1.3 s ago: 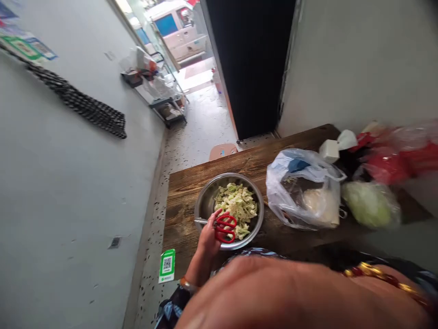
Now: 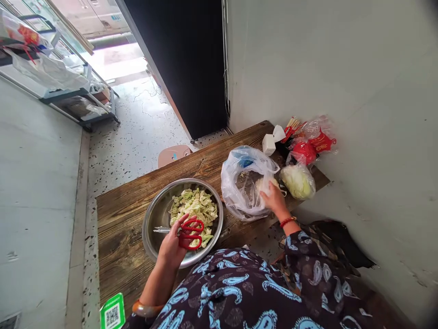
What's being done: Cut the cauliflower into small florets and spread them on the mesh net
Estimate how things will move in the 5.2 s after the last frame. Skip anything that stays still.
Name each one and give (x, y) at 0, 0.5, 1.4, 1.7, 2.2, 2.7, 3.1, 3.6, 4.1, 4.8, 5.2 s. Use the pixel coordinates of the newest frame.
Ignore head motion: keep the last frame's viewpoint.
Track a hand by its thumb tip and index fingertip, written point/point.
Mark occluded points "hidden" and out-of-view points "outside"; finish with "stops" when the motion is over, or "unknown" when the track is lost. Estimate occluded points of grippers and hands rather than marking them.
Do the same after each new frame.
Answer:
red-handled scissors: (185, 233) (183, 235) (187, 230) (188, 230) (203, 226) (201, 229) (202, 229) (194, 237) (188, 238) (186, 239) (185, 240)
clear bag of pale noodles: (268, 188) (267, 191) (274, 192) (282, 196) (300, 190) (284, 183) (268, 188) (287, 194) (277, 186) (281, 188) (281, 188)
left hand: (185, 222)/(190, 214) (180, 224)/(187, 216) (187, 220)/(193, 212) (188, 218)/(194, 211) (204, 214)/(209, 209) (202, 217)/(209, 212) (204, 216)/(210, 211) (195, 223)/(200, 217) (188, 225)/(194, 219) (184, 225)/(190, 221) (183, 225)/(189, 221)
right hand: (261, 191)/(267, 181) (267, 187)/(267, 179) (281, 195)/(282, 193) (288, 200)/(292, 200) (313, 202)/(312, 197) (301, 194)/(296, 185) (283, 199)/(284, 192) (294, 201)/(297, 199) (285, 185)/(287, 184) (224, 166)/(223, 164) (225, 164)/(225, 161)

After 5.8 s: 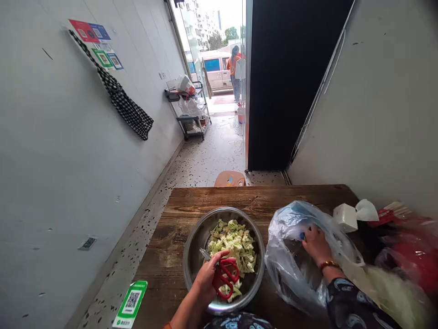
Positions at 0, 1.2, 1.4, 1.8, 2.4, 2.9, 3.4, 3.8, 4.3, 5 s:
red-handled scissors: (222, 272) (212, 270) (228, 266) (249, 266) (248, 266) (251, 267) (253, 266) (246, 257) (232, 277) (247, 275)
left hand: (222, 253)/(227, 252) (217, 257)/(225, 257) (217, 261)/(220, 253) (204, 279)/(208, 267) (211, 286)/(214, 276) (216, 293)/(216, 285) (214, 295)/(215, 283) stops
right hand: (306, 239)/(301, 232) (220, 286)/(211, 271) (230, 273)/(227, 258) (241, 269)/(247, 258) (241, 270)/(247, 259) (244, 273)/(250, 260) (249, 263)/(253, 254) (239, 259)/(246, 247) (229, 275)/(231, 261) (242, 275)/(246, 262)

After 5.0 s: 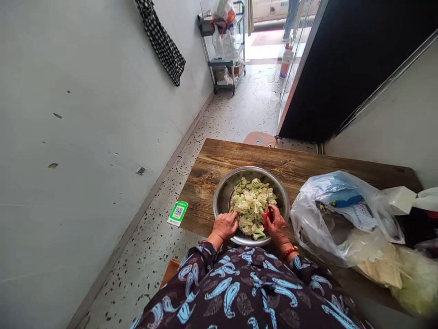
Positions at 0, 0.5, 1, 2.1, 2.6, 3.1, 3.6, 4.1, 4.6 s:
red-handled scissors: (267, 216) (262, 212) (260, 218) (274, 231) (269, 230) (270, 228) (269, 227) (270, 231) (286, 244)
steel bowl of cauliflower: (251, 206) (246, 209) (245, 210) (250, 211) (250, 220) (252, 223) (257, 223) (258, 226) (256, 234)
left hand: (236, 223)/(236, 216) (232, 221)/(235, 214) (233, 228)/(236, 221) (235, 234)/(238, 225) (236, 230)/(238, 224) (239, 227)/(236, 226) (238, 227)/(237, 227) (241, 231)/(238, 231) (237, 217)/(239, 214)
right hand: (263, 214)/(267, 207) (260, 213)/(261, 205) (258, 220)/(258, 213) (270, 233)/(274, 221) (263, 233)/(270, 221) (266, 231)/(272, 221) (267, 230)/(271, 220) (267, 236)/(271, 225) (282, 246)/(280, 232)

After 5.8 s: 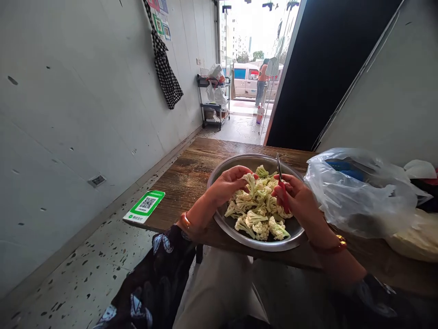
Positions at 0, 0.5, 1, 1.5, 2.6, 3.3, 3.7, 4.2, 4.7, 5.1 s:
red-handled scissors: (281, 186) (281, 186) (274, 188) (271, 190) (264, 195) (274, 193) (273, 194) (271, 193) (264, 194) (262, 195)
cauliflower floret: hidden hidden hidden hidden hidden hidden (241, 186) (249, 186) (246, 180) (243, 175)
left hand: (253, 182)/(252, 176) (255, 181)/(249, 176) (256, 188)/(254, 180) (253, 178)/(249, 183) (254, 181)/(250, 183) (239, 185)/(242, 184) (239, 188)/(242, 185) (254, 193)/(250, 193) (252, 179)/(251, 183) (254, 182)/(250, 185)
right hand: (273, 187)/(274, 179) (270, 190)/(275, 177) (262, 189)/(266, 179) (260, 192)/(263, 180) (255, 198)/(255, 197) (264, 190)/(262, 185) (263, 193)/(261, 187) (263, 193)/(260, 187) (256, 197)/(258, 188) (255, 200)/(255, 191)

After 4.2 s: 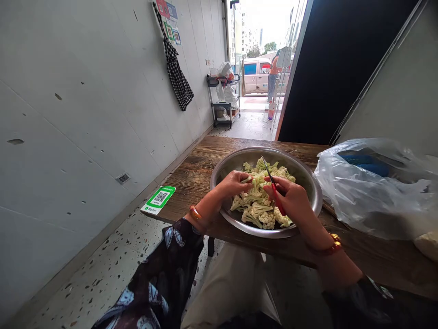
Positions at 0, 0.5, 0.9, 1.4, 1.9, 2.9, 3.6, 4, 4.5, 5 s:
red-handled scissors: (274, 187) (267, 188) (265, 189) (267, 191) (274, 189) (287, 189) (278, 197) (294, 188) (286, 190) (276, 194)
cauliflower floret: (251, 180) (247, 174) (244, 169) (246, 171) hidden hidden hidden hidden hidden hidden
left hand: (256, 187)/(253, 187) (252, 173)/(252, 177) (253, 175)/(252, 179) (255, 178)/(256, 178) (232, 180)/(235, 177) (247, 177)/(247, 176) (250, 172)/(247, 175) (250, 185)/(254, 185) (257, 180)/(259, 181) (257, 175)/(257, 180)
right hand: (264, 187)/(263, 181) (258, 191)/(261, 182) (257, 194)/(259, 185) (257, 192)/(259, 185) (263, 187)/(265, 182) (275, 190)/(275, 183) (265, 199)/(264, 193) (281, 187)/(281, 181) (276, 192)/(276, 184) (268, 200)/(269, 188)

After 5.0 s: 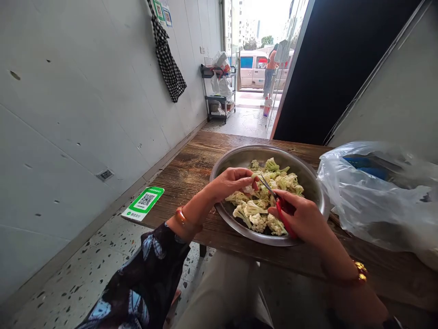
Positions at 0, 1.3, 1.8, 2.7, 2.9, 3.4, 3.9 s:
red-handled scissors: (277, 200) (288, 201) (290, 199) (286, 201) (296, 196) (293, 194) (293, 193)
left hand: (258, 181)/(258, 185) (257, 210)/(256, 206) (254, 183)/(250, 182) (239, 183)/(248, 172) (251, 184)/(254, 184) (254, 207)/(254, 203) (259, 187)/(256, 184)
right hand: (269, 207)/(269, 193) (276, 202)/(273, 192) (279, 199)/(276, 189) (276, 202)/(272, 193) (286, 195)/(280, 187) stops

